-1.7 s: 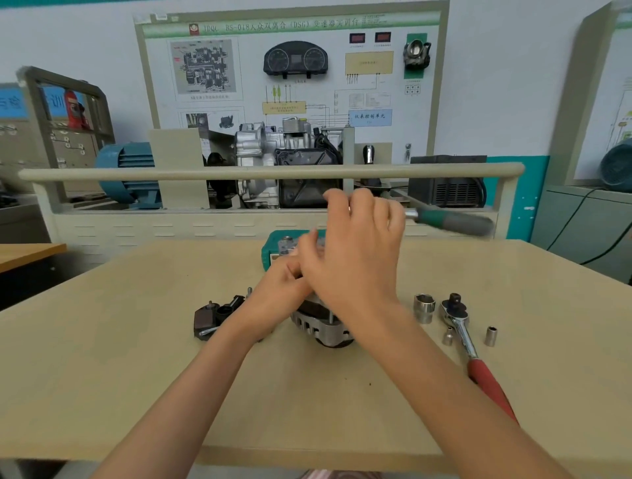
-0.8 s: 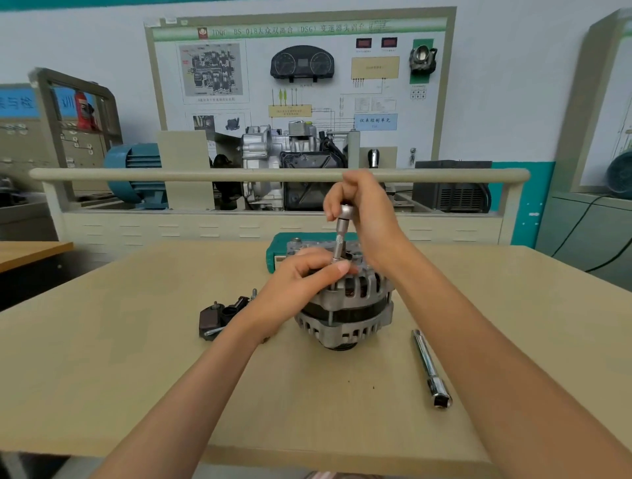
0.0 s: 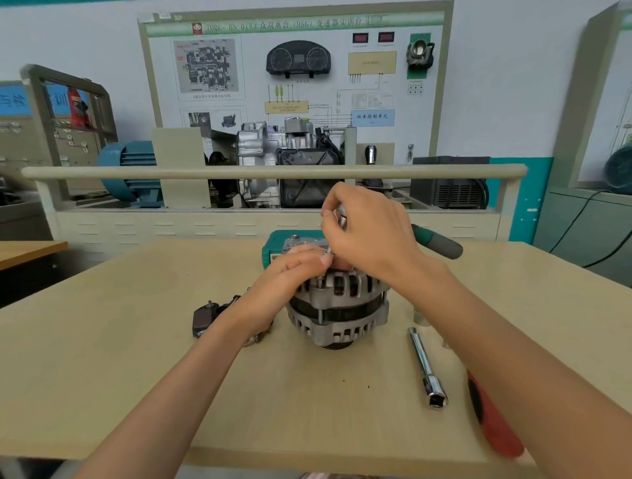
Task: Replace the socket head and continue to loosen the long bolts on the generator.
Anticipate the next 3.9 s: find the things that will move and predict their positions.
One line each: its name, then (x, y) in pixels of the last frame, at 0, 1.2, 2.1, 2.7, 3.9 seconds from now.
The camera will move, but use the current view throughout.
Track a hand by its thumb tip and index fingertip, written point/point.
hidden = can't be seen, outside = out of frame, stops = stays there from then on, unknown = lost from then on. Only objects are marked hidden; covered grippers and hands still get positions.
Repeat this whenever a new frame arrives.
green-handled ratchet wrench with socket: (390, 226) (360, 203) (390, 216) (384, 209) (325, 208)
left hand: (330, 257)/(352, 260) (337, 258)/(352, 260) (332, 264)/(346, 269) (320, 270)/(339, 266) (332, 251)/(350, 253)
right hand: (325, 207)/(323, 207) (298, 198)/(304, 220) (290, 197)/(311, 188) (285, 207)/(305, 174) (304, 180)/(311, 208)

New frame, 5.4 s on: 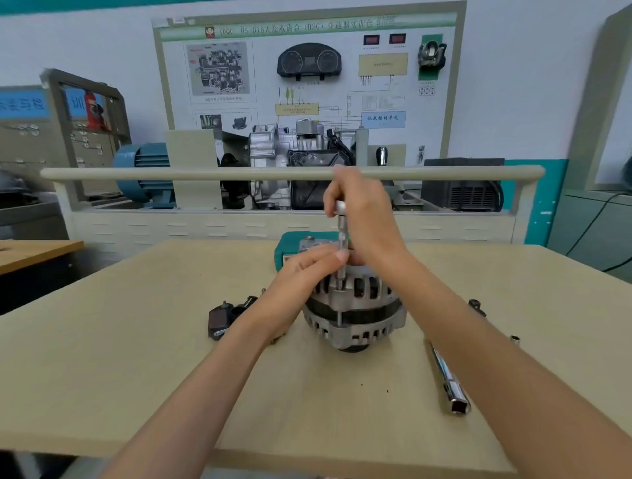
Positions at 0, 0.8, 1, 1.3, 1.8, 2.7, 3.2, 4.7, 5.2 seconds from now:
green-handled ratchet wrench with socket: (342, 209) (416, 219) (410, 208) (325, 206) (381, 201) (334, 205) (419, 218) (342, 206) (380, 201)
left hand: (348, 254)/(368, 257) (331, 266)/(354, 273) (339, 265)/(358, 269) (350, 254)/(367, 261) (344, 273)/(362, 270) (350, 257)/(366, 260) (334, 269)/(357, 274) (350, 253)/(365, 256) (345, 249)/(367, 253)
right hand: (337, 164)/(325, 215) (316, 224)/(341, 212) (305, 189)/(320, 198) (330, 149)/(311, 199) (312, 206)/(322, 212) (338, 157)/(319, 196) (318, 216)/(345, 200) (330, 173)/(327, 210) (323, 216)/(311, 190)

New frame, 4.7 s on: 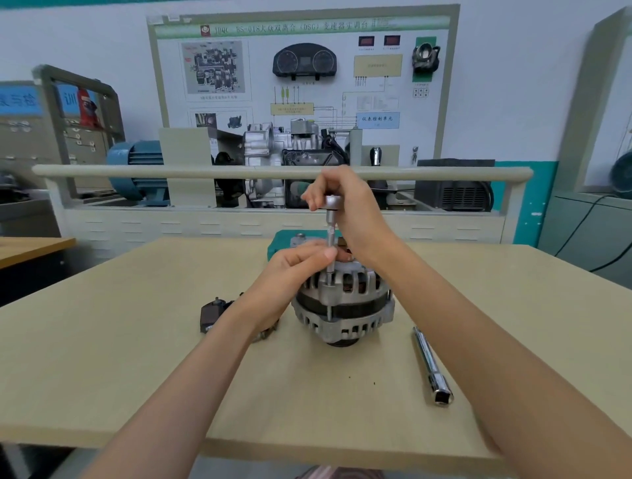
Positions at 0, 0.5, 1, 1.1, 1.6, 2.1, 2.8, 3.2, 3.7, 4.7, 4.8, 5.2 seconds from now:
green-handled ratchet wrench with socket: (331, 202) (368, 198) (360, 199) (379, 201) (341, 201) (410, 208) (354, 199) (425, 224) (420, 220) (358, 202) (411, 213) (335, 204)
long steel bolt: (329, 303) (328, 304) (328, 303) (327, 304) (335, 305) (330, 304) (331, 305) (343, 309) (342, 313) (331, 303) (334, 307) (338, 305)
left hand: (339, 248)/(353, 252) (334, 244)/(355, 249) (334, 243)/(349, 268) (336, 246)/(352, 263) (345, 250)/(360, 260) (335, 262)/(357, 276) (342, 247)/(362, 272) (348, 258)/(348, 293) (341, 265)/(354, 287) (347, 249)/(353, 278) (337, 260)/(338, 289) (357, 246)/(368, 268)
right hand: (319, 171)/(316, 206) (313, 212)/(302, 187) (314, 207)/(301, 190) (321, 207)/(316, 190) (309, 182)/(315, 199) (319, 217)/(332, 217) (310, 187)/(325, 211) (341, 212)/(358, 208) (346, 210)/(355, 209) (319, 193)/(325, 212) (334, 207)/(345, 207) (311, 177)/(325, 215)

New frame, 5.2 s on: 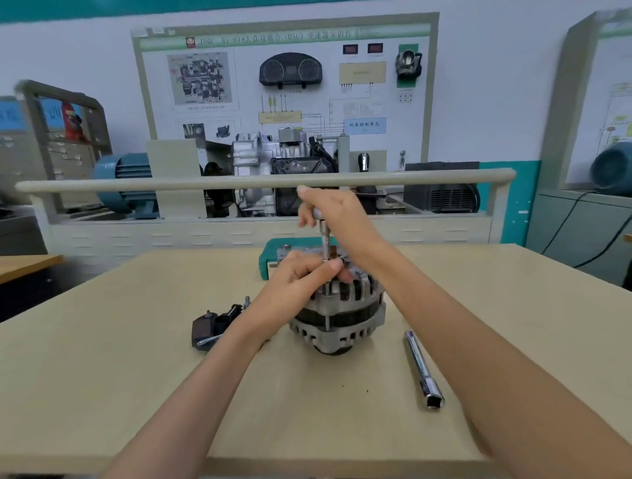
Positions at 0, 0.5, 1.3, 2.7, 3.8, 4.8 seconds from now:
green-handled ratchet wrench with socket: (321, 215) (323, 212) (369, 211) (413, 235) (405, 240) (401, 232)
left hand: (343, 256)/(356, 276) (342, 259)/(349, 280) (343, 264)/(342, 289) (323, 283)/(336, 298) (334, 272)/(344, 260) (326, 274)/(335, 275)
right hand: (296, 189)/(311, 226) (314, 172)/(306, 224) (318, 218)/(322, 214) (323, 233)/(343, 228) (334, 234)/(343, 223) (321, 230)/(336, 223)

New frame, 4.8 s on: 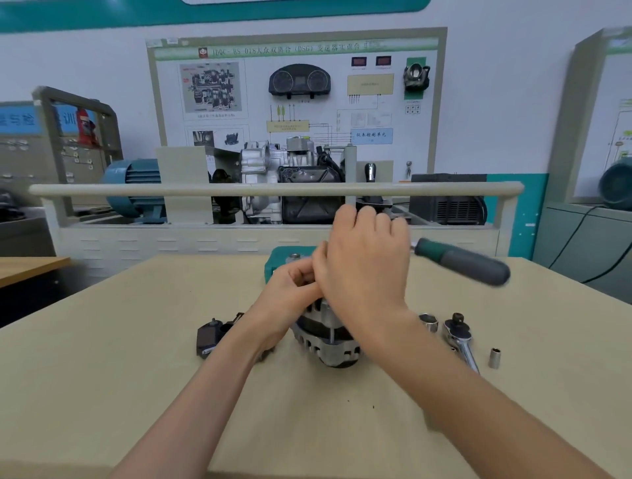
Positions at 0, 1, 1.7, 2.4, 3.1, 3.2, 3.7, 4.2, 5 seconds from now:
green-handled ratchet wrench with socket: (410, 246) (399, 230) (403, 229) (366, 217) (345, 226) (340, 241) (370, 218) (410, 242) (355, 220)
left hand: (333, 285)/(342, 287) (341, 280)/(351, 275) (332, 290)/(343, 302) (344, 274)/(351, 283) (347, 276)/(357, 282) (347, 281)/(357, 282) (347, 275)/(349, 291) (346, 282)/(359, 283) (349, 274)/(366, 281)
right hand: (330, 242)/(345, 235) (333, 234)/(342, 223) (310, 219)/(337, 225) (296, 213)/(309, 237) (340, 193)/(344, 219) (327, 209)/(323, 230) (304, 214)/(333, 236) (334, 227)/(345, 241) (307, 203)/(324, 237)

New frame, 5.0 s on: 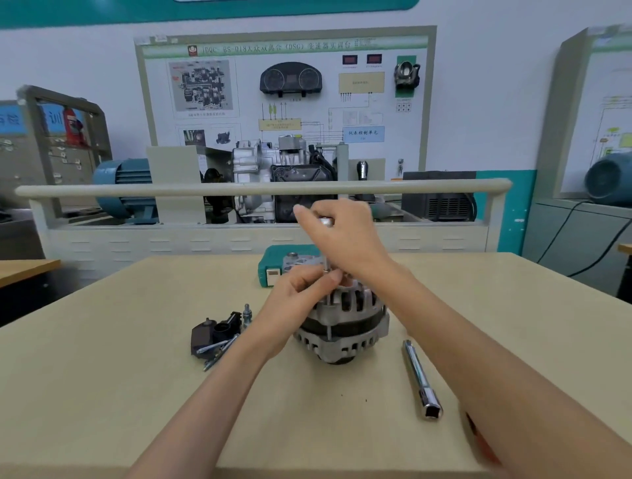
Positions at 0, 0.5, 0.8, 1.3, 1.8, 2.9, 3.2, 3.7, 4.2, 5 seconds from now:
green-handled ratchet wrench with socket: (346, 218) (352, 215) (402, 229) (403, 230) (353, 220) (393, 223) (404, 223) (371, 199) (401, 274) (380, 353)
long steel bolt: (329, 324) (330, 325) (327, 326) (327, 325) (329, 324) (336, 325) (335, 323) (328, 290) (309, 241) hidden
left hand: (341, 272)/(358, 278) (339, 272)/(353, 281) (330, 280)/(342, 294) (332, 283)/(342, 298) (332, 276)/(346, 288) (345, 287)/(355, 288) (341, 292)/(355, 285) (334, 267)/(339, 281) (318, 239)/(318, 246) (320, 282)/(305, 282)
right hand: (298, 202)/(315, 235) (305, 216)/(320, 233) (326, 244)/(339, 237) (323, 245)/(337, 240) (316, 228)/(317, 238) (331, 205)/(318, 232) (333, 232)/(324, 201) (314, 209)/(303, 177) (334, 211)/(343, 222) (314, 277)/(311, 293)

